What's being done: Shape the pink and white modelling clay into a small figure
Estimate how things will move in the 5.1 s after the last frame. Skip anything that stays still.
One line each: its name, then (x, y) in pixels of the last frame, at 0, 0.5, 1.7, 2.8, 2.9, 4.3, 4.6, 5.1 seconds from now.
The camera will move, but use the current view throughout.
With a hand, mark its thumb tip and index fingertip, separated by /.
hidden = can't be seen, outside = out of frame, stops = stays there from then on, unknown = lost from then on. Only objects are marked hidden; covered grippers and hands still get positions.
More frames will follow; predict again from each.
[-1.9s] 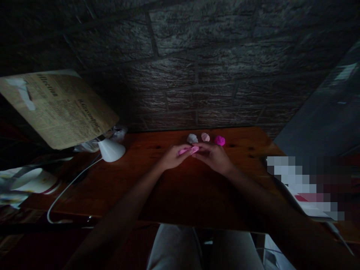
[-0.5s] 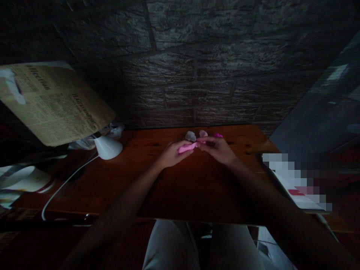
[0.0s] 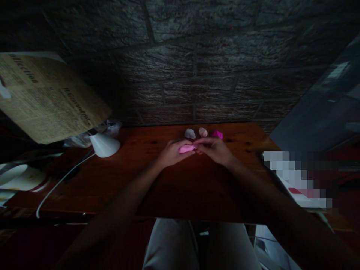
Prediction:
long lump of pink clay: (187, 149) (170, 138) (162, 140) stops
small piece of pink clay: (204, 137) (208, 135) (196, 140) (198, 141) (195, 140) (196, 145) (198, 146) (197, 142)
left hand: (193, 153)/(193, 147) (175, 139)/(174, 137) (195, 144)/(195, 137) (199, 146)/(201, 136) (199, 144)/(199, 136) (205, 149)/(200, 143) (205, 150)/(202, 146) (200, 146)/(199, 142)
right hand: (193, 148)/(192, 147) (206, 131)/(205, 127) (198, 140)/(195, 136) (197, 140)/(195, 138) (198, 139)/(195, 137) (197, 141)/(197, 141) (198, 143)/(197, 142) (196, 138)/(196, 142)

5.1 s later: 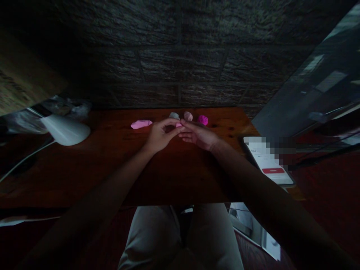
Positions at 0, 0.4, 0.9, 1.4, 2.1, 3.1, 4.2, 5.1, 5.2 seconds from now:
left hand: (183, 129)/(182, 125) (181, 125)/(178, 122) (187, 132)/(185, 128) (184, 130)/(185, 125) (181, 126)/(183, 124) (179, 125)/(183, 121) (182, 129)/(175, 127) stops
right hand: (178, 121)/(179, 126) (192, 113)/(187, 116) (180, 117)/(182, 123) (178, 122)/(179, 123) (179, 121)/(178, 122) (179, 119)/(178, 121) (177, 122)/(177, 124) (175, 124)/(174, 126) (175, 123)/(175, 126)

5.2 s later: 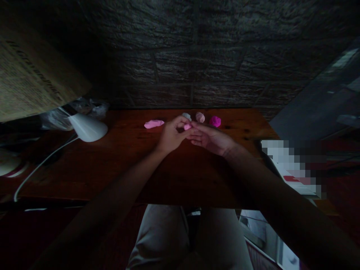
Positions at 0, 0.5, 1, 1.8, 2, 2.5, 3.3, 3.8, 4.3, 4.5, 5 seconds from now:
left hand: (195, 130)/(190, 128) (191, 125)/(199, 121) (193, 132)/(200, 119) (195, 130)/(199, 123) (191, 123)/(196, 118) (191, 123)/(190, 117) (188, 117)/(191, 121) (190, 121)/(188, 122) (188, 115)/(187, 123) (187, 113)/(185, 126) (183, 109)/(176, 130)

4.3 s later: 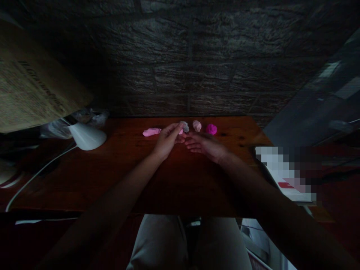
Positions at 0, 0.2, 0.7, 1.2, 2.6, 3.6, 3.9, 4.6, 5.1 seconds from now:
small piece of pink clay: (181, 132) (181, 133) hidden hidden (184, 134) (180, 132) (179, 132) (186, 133) (189, 134)
left hand: (185, 123)/(184, 131) (184, 122)/(183, 134) (180, 119)/(174, 138) (183, 122)/(180, 136) (188, 128)/(187, 133) (189, 130)/(185, 135) (181, 121)/(183, 136) (186, 124)/(189, 139) (190, 128)/(190, 137)

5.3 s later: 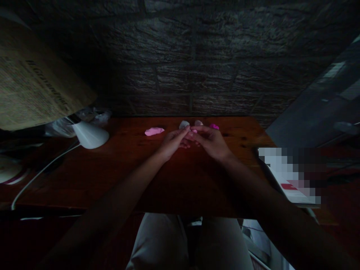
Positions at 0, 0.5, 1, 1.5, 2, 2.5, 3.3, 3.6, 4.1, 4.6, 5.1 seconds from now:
left hand: (191, 126)/(194, 135) (194, 133)/(194, 131) (198, 141)/(196, 130) (195, 138)/(197, 130) (192, 131)/(192, 133) (194, 137)/(195, 130) (194, 136)/(195, 131) (193, 133)/(196, 133) (190, 129)/(194, 128) (194, 136)/(196, 129) (194, 137)/(195, 131)

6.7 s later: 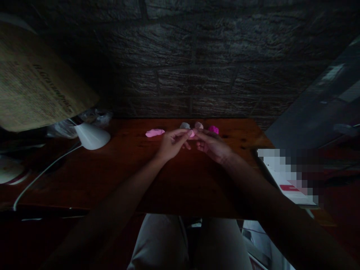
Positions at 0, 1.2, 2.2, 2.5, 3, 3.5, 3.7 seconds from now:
left hand: (193, 133)/(193, 134) (193, 137)/(196, 131) (191, 139)/(194, 135) (193, 140)/(196, 132) (192, 139)/(195, 135) (196, 139)/(195, 128) (196, 139)/(196, 133)

